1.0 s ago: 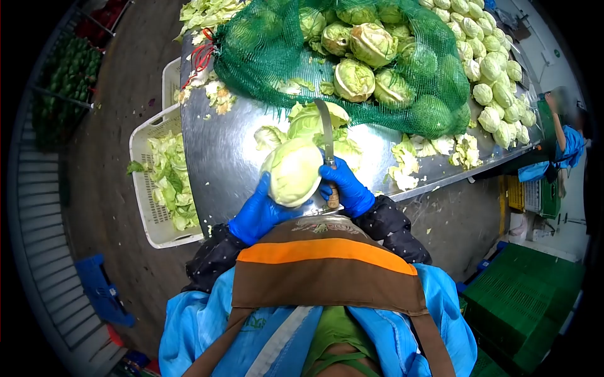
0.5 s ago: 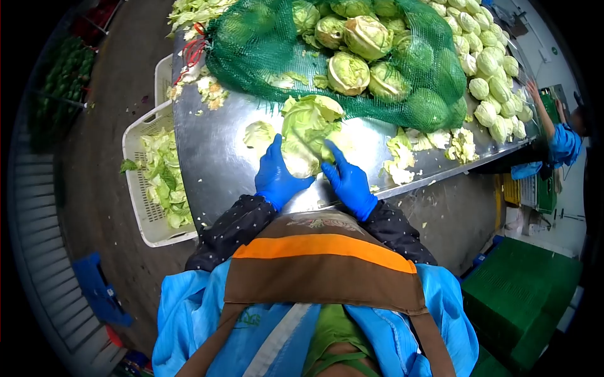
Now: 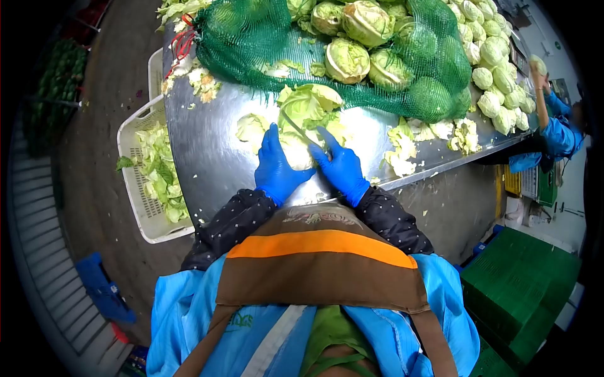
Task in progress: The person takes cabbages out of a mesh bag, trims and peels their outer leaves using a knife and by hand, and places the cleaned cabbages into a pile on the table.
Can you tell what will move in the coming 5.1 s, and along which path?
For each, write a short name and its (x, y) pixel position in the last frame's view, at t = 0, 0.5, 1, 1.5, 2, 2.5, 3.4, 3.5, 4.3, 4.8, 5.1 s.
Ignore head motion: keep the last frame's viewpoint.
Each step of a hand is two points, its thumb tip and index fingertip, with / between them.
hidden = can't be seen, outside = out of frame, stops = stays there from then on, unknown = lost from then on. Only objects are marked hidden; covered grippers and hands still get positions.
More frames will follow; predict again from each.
pale trimmed cabbage: (296, 151) (254, 161) (291, 167) (263, 170) (291, 156) (284, 184) (348, 160) (422, 137) (516, 77) (503, 79) (504, 80)
knife with wooden handle: (306, 137) (311, 139) (300, 153) (331, 122) (326, 132) (328, 162) (386, 155) (446, 152) (516, 89) (518, 91) (519, 122)
left hand: (311, 168)/(272, 125) (263, 170)/(250, 157) (298, 186)/(277, 143) (256, 177)/(251, 155) (255, 159)/(289, 155) (302, 211)/(276, 159) (361, 161)/(339, 135) (395, 151)/(379, 121) (356, 165)/(333, 119) (355, 161)/(330, 119) (374, 150)/(359, 112)
right hand: (312, 146)/(320, 130) (320, 150)/(325, 140) (295, 168)/(300, 146) (332, 140)/(336, 139) (325, 148)/(299, 140) (333, 173)/(327, 165) (379, 174)/(366, 140) (455, 148)/(431, 127) (526, 79)/(516, 74) (514, 81)/(512, 79) (521, 113)/(520, 106)

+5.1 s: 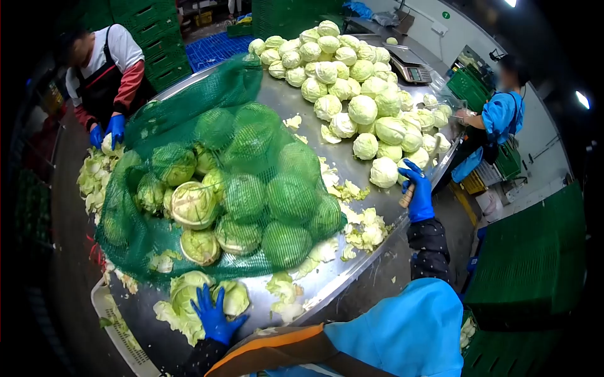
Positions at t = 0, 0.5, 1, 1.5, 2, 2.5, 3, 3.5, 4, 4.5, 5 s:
knife with wooden handle: (413, 184) (331, 285) (272, 327) (278, 318) (278, 313) (276, 316) (274, 318) (273, 316) (179, 283) (165, 302) (211, 342)
green leafy cabbage: hidden hidden hidden (121, 219) (123, 223) (117, 237) (120, 245) (152, 248) (157, 235) (157, 275) (200, 343)
green mesh bag: (217, 184) (217, 184) (217, 184) (217, 184) (212, 183) (202, 191) (199, 191) (202, 201) (189, 211) (179, 210) (171, 259)
bunch of loose cabbage leaves: (189, 302) (158, 333) (98, 320) stops
left hand: (246, 317)/(222, 291) (198, 332)/(186, 317) (115, 301)/(102, 290) (125, 215)/(124, 209) (129, 223)/(127, 218) (129, 245)/(123, 235) (122, 233)/(117, 222) (128, 245)/(130, 246) (156, 270)/(142, 248) (142, 267)/(141, 253) (199, 362)/(175, 325)
right hand: (411, 172)/(409, 162) (317, 286)/(313, 273) (269, 332)/(267, 324) (270, 328)/(266, 324) (271, 328)/(266, 324) (270, 328)/(266, 325) (270, 328)/(265, 325) (268, 327)/(264, 324) (176, 286)/(174, 275) (166, 303)/(158, 288) (206, 345)/(204, 332)

